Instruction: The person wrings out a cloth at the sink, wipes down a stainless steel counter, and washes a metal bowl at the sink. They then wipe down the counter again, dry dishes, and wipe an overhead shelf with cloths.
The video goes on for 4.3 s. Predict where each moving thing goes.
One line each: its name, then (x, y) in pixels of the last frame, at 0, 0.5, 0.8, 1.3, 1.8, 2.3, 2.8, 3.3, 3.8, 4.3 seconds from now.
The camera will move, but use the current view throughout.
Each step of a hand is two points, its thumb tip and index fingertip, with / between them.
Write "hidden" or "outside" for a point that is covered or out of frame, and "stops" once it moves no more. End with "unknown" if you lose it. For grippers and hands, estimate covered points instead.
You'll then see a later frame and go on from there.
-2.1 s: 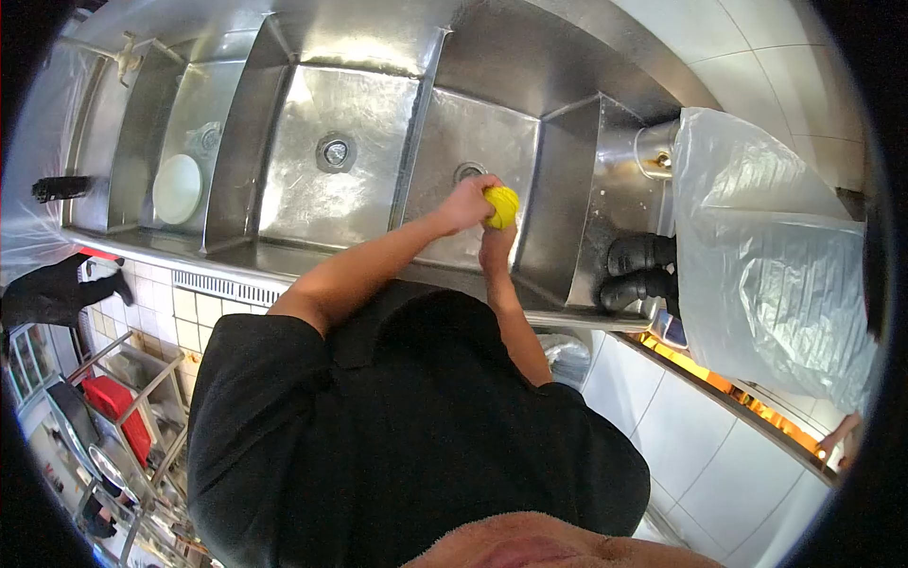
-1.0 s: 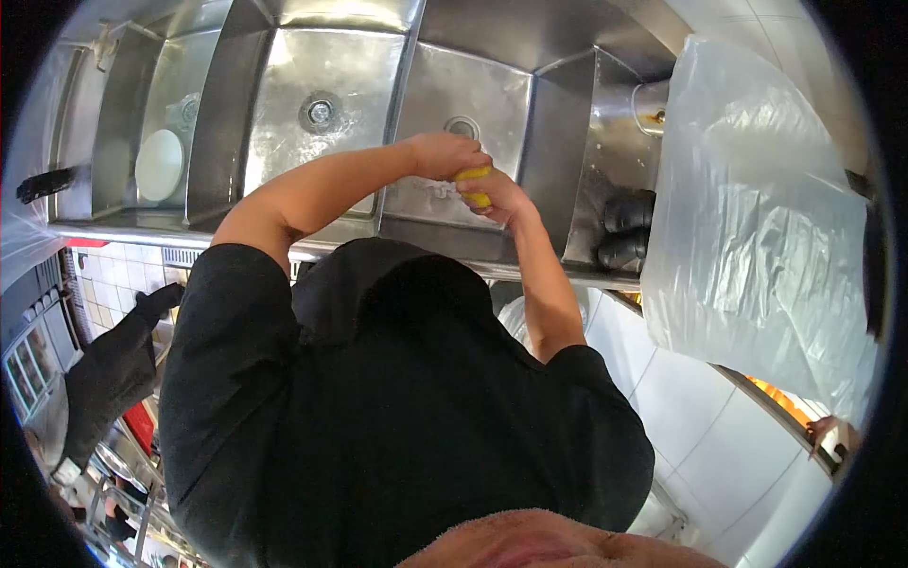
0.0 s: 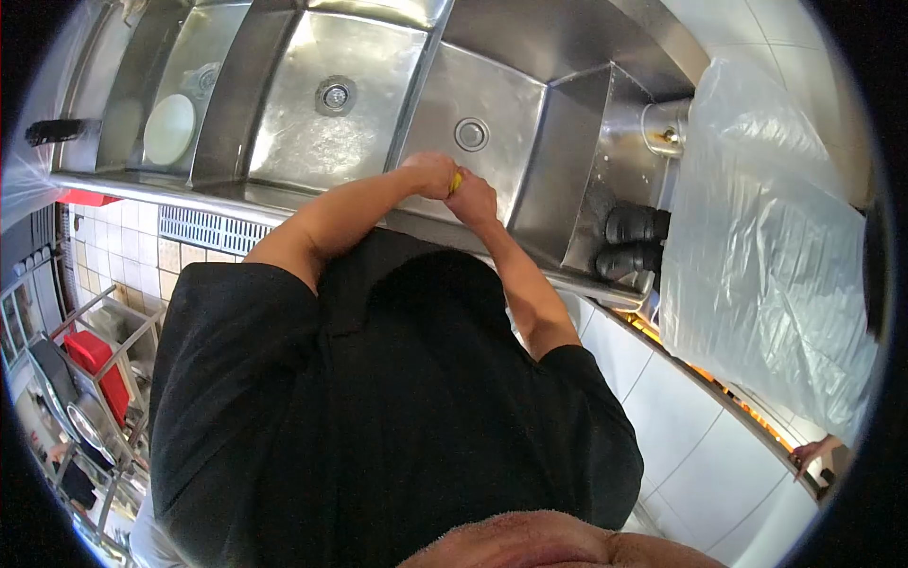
yellow cloth: (455, 182) (494, 197) (401, 173) (176, 211) (124, 238) (94, 311) (126, 408) (171, 495) (201, 527) (229, 548)
left hand: (442, 189)/(444, 180) (384, 172)/(384, 155) (286, 193)/(292, 175) (161, 297)/(163, 290) (186, 328)/(189, 326) (178, 372)/(182, 373) (235, 401)/(239, 399) (168, 497)/(174, 498) (208, 523)/(210, 520) (229, 549)/(230, 548)
right hand: (442, 192)/(455, 176) (493, 184)/(489, 187) (397, 166)/(398, 170) (173, 224)/(178, 204) (120, 243)/(125, 234) (84, 307)/(93, 313) (119, 409)/(126, 409) (165, 491)/(168, 489) (196, 535)/(199, 538) (226, 552)/(230, 554)

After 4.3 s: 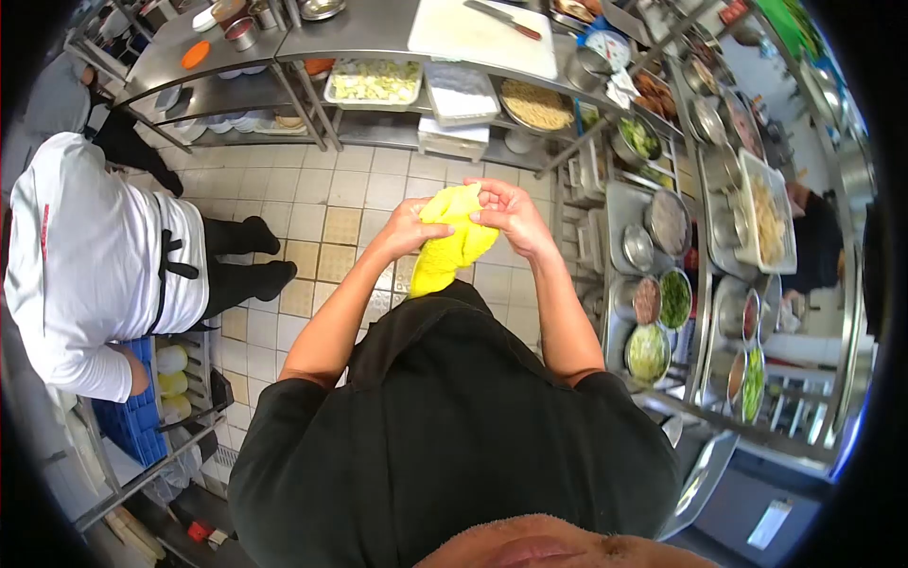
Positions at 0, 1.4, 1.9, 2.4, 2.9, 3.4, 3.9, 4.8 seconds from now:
yellow cloth: (451, 237) outside outside outside outside outside (373, 9) outside
left hand: (453, 230)/(456, 217) outside outside outside outside outside (347, 32)/(350, 28) (306, 148)/(304, 150)
right hand: (474, 217)/(466, 186) outside outside outside outside outside (404, 36)/(401, 33) (371, 9)/outside

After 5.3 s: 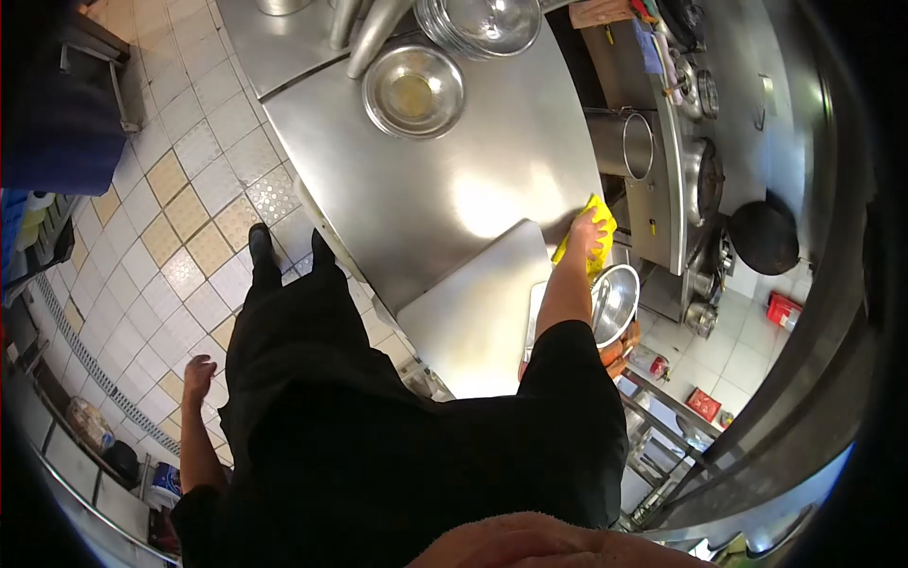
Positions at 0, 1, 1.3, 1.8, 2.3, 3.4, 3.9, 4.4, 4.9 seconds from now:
yellow cloth: (592, 234) (467, 173) (402, 229) (399, 231) (470, 197) (308, 323) (409, 268) stops
small shallow metal bowl: (413, 91) (413, 91) (404, 105) (414, 109) (311, 147) (241, 194) (387, 126) (446, 101) (446, 101)
left hand: (213, 366)/(210, 359) (397, 123)/(390, 135) (382, 124)/(381, 124) (386, 130)/(384, 124) (268, 182)/(278, 159) (210, 231)/(215, 215) (356, 151)/(355, 142) (264, 222)/(273, 222) (195, 335)/(202, 343)
right hand: (593, 206)/(606, 221) (424, 165)/(455, 142) (345, 239)/(374, 201) (345, 238)/(371, 202) (453, 187)/(479, 177) (316, 293)/(303, 289) (352, 284)/(374, 246) (347, 273)/(371, 235) (344, 275)/(369, 237)

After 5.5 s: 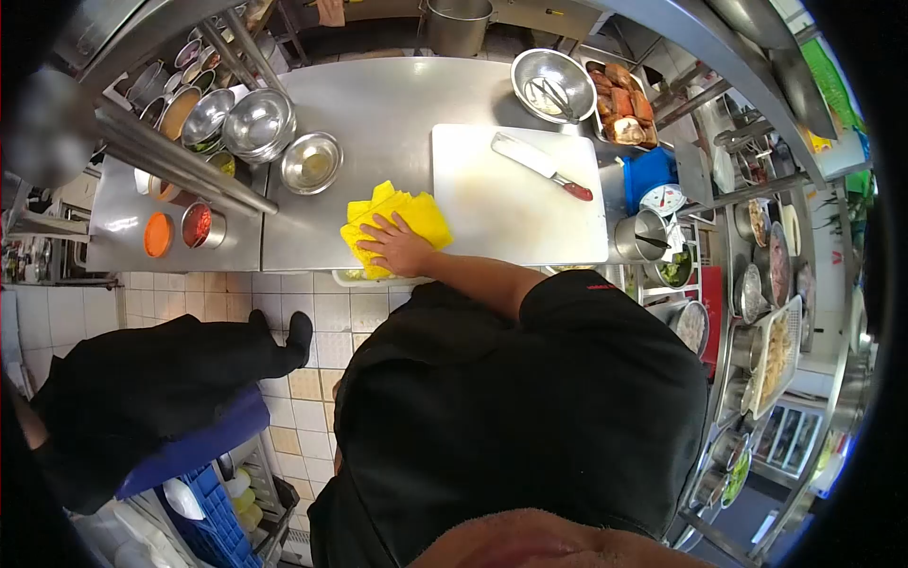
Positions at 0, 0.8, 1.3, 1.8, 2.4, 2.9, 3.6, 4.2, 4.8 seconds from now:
yellow cloth: (396, 227) (391, 191) (393, 187) (395, 187) (402, 216) stops
white paper order slip: hidden hidden hidden hidden hidden (77, 143) (517, 302) (709, 291) (670, 237)
left hand: (339, 370)/(348, 371) (376, 387)/(378, 390) (377, 384)/(380, 388) (398, 389)/(398, 392) (275, 313)/(284, 313) (75, 161)/(81, 162) (489, 326)/(487, 319) (440, 355)/(434, 353) (482, 351)/(473, 348)
right hand: (374, 264)/(362, 242) (366, 216)/(362, 188) (374, 212)/(366, 191) (386, 213)/(370, 195) (399, 252)/(386, 238) (508, 270)/(504, 268) (517, 309)/(513, 300) (709, 292)/(712, 287) (670, 247)/(675, 242)

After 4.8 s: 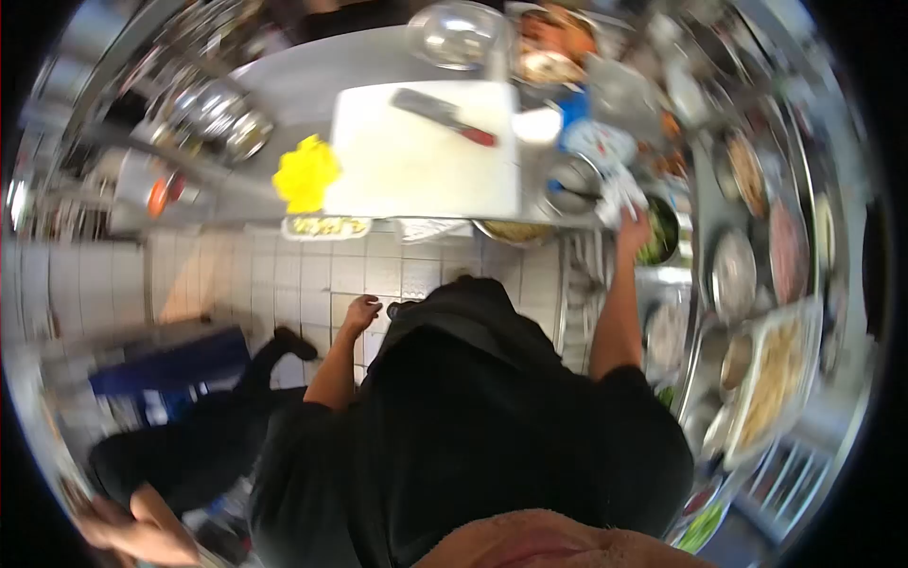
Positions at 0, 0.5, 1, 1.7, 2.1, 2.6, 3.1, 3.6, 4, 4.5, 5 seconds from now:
yellow cloth: (306, 175) (306, 175) (306, 175) (306, 175) (305, 175) (301, 170) (222, 226) (129, 219) (144, 205) (162, 121) (132, 195)
left hand: (381, 305)/(377, 302) (381, 358)/(380, 363) (348, 348)/(351, 351) (345, 378)/(342, 372) (322, 366)/(326, 371) (259, 326)/(265, 329) (231, 310)/(236, 313) (185, 322)/(189, 322) (209, 331)/(213, 334) (161, 316)/(166, 319) (157, 306)/(161, 308)
right hand: (623, 208)/(634, 204) (618, 208)/(626, 199) (559, 244)/(562, 243) (341, 231)/(345, 230) (290, 199)/(287, 182) (273, 199)/(274, 170) (198, 228)/(200, 225) (114, 230)/(114, 224) (129, 222)/(129, 209) (142, 140)/(147, 127) (123, 200)/(120, 199)

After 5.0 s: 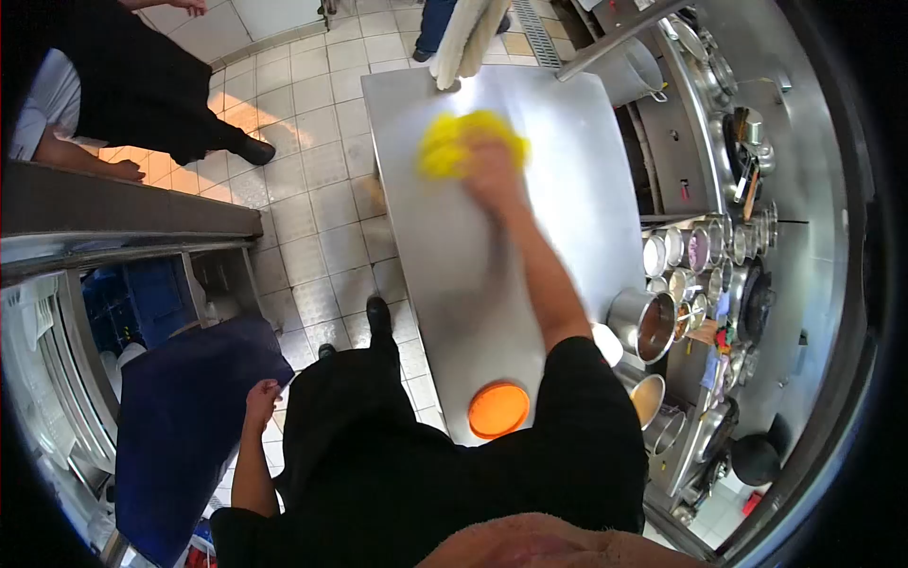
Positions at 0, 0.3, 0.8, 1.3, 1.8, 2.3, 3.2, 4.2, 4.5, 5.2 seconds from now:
yellow cloth: (468, 143) (608, 146) (412, 145) (408, 406) (482, 546) (469, 510) (517, 427) (526, 445) (497, 453) (524, 556)
steel pot of chopped red chilies: (518, 497) (518, 497) (518, 497) (518, 497) (518, 497) (518, 497) (511, 523) (506, 520) (524, 520) (524, 527)
left hand: (277, 388)/(276, 385) (271, 445)/(269, 443) (281, 403)/(280, 397) (274, 410)/(276, 408) (384, 449)/(385, 441) (479, 533)/(484, 524) (526, 470)/(537, 456) (516, 483)/(531, 477) (499, 486)/(508, 481) (543, 537)/(541, 526)
right hand: (467, 165)/(469, 147) (586, 116)/(606, 128) (374, 166)/(396, 137) (397, 443)/(397, 425) (483, 563)/(493, 557) (492, 544)/(503, 530) (498, 540)/(503, 537) (491, 535)/(496, 530) (507, 534)/(519, 527) outside/(536, 564)

